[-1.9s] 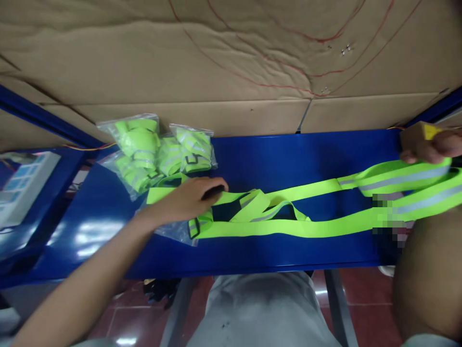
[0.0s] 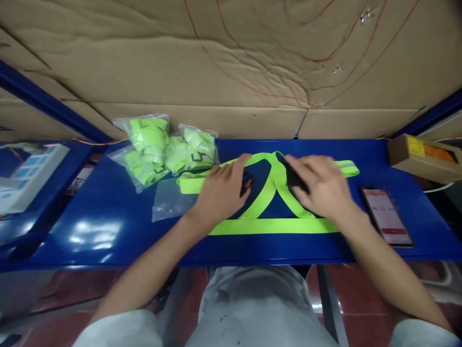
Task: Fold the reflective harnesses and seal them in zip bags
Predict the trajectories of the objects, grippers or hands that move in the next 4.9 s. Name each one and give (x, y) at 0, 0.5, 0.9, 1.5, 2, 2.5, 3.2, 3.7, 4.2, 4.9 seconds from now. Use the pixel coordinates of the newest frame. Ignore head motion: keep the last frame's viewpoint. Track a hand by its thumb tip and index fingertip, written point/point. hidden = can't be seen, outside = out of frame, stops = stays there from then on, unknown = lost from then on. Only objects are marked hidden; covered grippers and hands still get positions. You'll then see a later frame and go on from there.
neon yellow reflective harness: (273, 188) (262, 189) (260, 194) (263, 193) (262, 192) (259, 192) (283, 183) (291, 122) (258, 154) (255, 179)
left hand: (243, 181)/(244, 156) (251, 200)/(263, 174) (242, 199)/(267, 177) (238, 199)/(270, 183) (245, 202)/(277, 184) (252, 199)/(272, 179) (253, 131)/(273, 112) unknown
right hand: (298, 181)/(293, 157) (275, 194)/(258, 179) (276, 198)/(257, 185) (274, 201)/(260, 195) (272, 202)/(259, 197) (270, 205)/(257, 184) (327, 92)/(284, 92) (321, 50)/(254, 96) (241, 134)/(238, 121) (248, 177)/(242, 169)

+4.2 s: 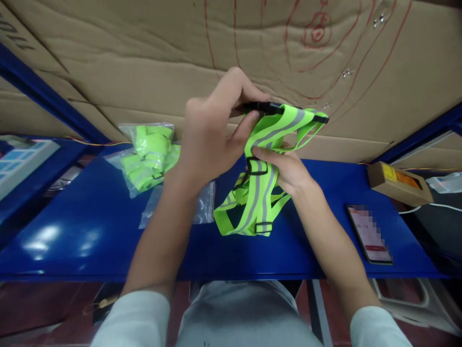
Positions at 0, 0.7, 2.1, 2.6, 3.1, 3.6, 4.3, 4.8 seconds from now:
neon yellow reflective harness: (263, 169) (257, 190) (231, 191) (280, 211) (247, 210) (249, 199) (268, 196) (270, 202)
left hand: (257, 110)/(269, 103) (255, 134)/(274, 128) unknown
right hand: (251, 150)/(246, 138) (252, 188)/(245, 180) (275, 292)/(233, 273) (322, 231)/(313, 224) (287, 181)/(288, 162) (267, 200)/(265, 187) (229, 206)/(220, 194) (227, 210)/(220, 198)

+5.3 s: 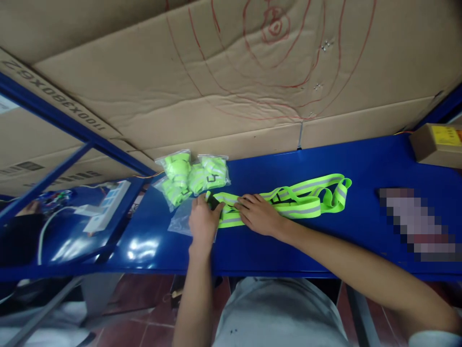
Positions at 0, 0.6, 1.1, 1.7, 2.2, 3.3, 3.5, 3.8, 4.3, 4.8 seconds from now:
neon yellow reflective harness: (282, 203) (281, 204) (287, 204) (288, 205) (288, 203) (275, 202) (276, 201) (266, 202) (262, 206) (263, 209)
left hand: (222, 203)/(207, 194) (216, 200)/(213, 195) (234, 208)/(238, 198) (241, 206)/(247, 187) (251, 204)/(251, 198) (255, 207)/(246, 193) (256, 206)/(246, 197) (258, 206)/(251, 193) (261, 213)/(247, 183) (267, 220)/(255, 194)
right hand: (239, 214)/(235, 205) (236, 216)/(228, 203) (240, 216)/(240, 209) (261, 222)/(254, 209) (260, 221)/(256, 208) (262, 221)/(263, 204) (261, 224)/(262, 208) (263, 221)/(265, 185) (266, 225)/(272, 205) (268, 228)/(261, 191)

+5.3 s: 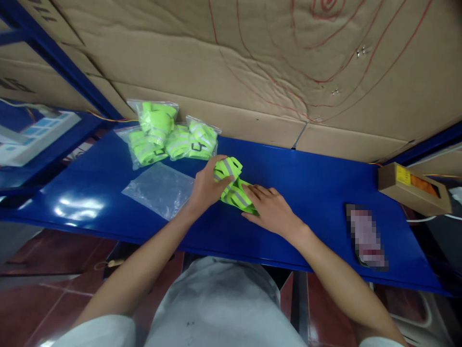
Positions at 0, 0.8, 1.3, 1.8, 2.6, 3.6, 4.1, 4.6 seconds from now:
neon yellow reflective harness: (235, 185) (243, 191) (249, 191) (252, 217) (248, 218) (259, 203) (260, 202) (259, 197)
clear plastic zip bag: (160, 191) (160, 191) (160, 191) (160, 191) (160, 191) (160, 191) (160, 191) (191, 195)
left hand: (232, 177)/(228, 158) (242, 185)/(250, 179) (242, 195)/(253, 177) (253, 215)/(267, 190) (252, 223)/(249, 204) (267, 211)/(265, 184) (227, 190)/(227, 179) (212, 203)/(210, 211)
right hand: (242, 213)/(243, 187) (242, 211)/(242, 200) (256, 209)/(247, 208) (247, 206)/(254, 208) (246, 201)/(250, 208) (252, 196)/(255, 176) (259, 185)/(261, 184) (263, 181)/(263, 178)

